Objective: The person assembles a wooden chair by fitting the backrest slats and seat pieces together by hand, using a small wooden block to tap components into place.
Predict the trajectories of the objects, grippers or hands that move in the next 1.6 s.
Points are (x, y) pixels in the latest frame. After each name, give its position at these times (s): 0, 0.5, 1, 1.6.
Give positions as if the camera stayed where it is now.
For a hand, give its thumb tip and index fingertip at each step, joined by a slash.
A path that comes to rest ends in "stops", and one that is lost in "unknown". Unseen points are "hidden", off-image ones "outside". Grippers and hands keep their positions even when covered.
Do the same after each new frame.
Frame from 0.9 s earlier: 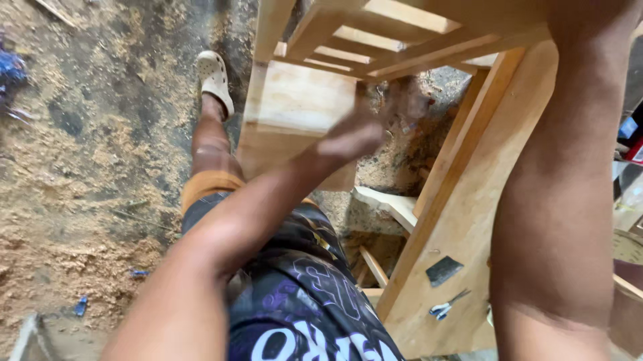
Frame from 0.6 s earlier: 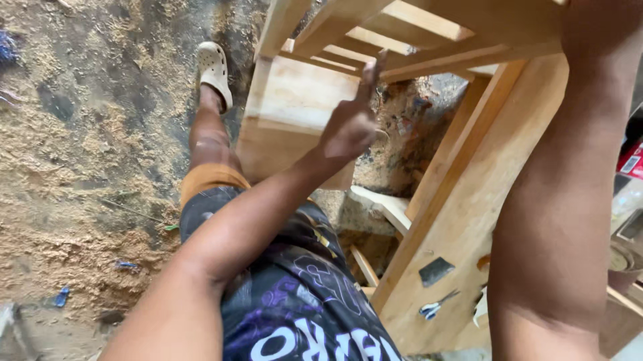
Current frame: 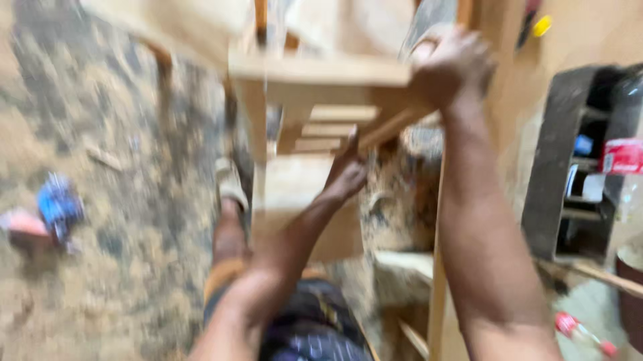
left hand: (366, 158)/(352, 129) (361, 144)/(354, 124) (361, 149)/(350, 120) (355, 149)/(340, 119)
right hand: (432, 48)/(429, 36) (429, 52)/(417, 49) (424, 52)/(414, 48) (422, 40)/(411, 36)

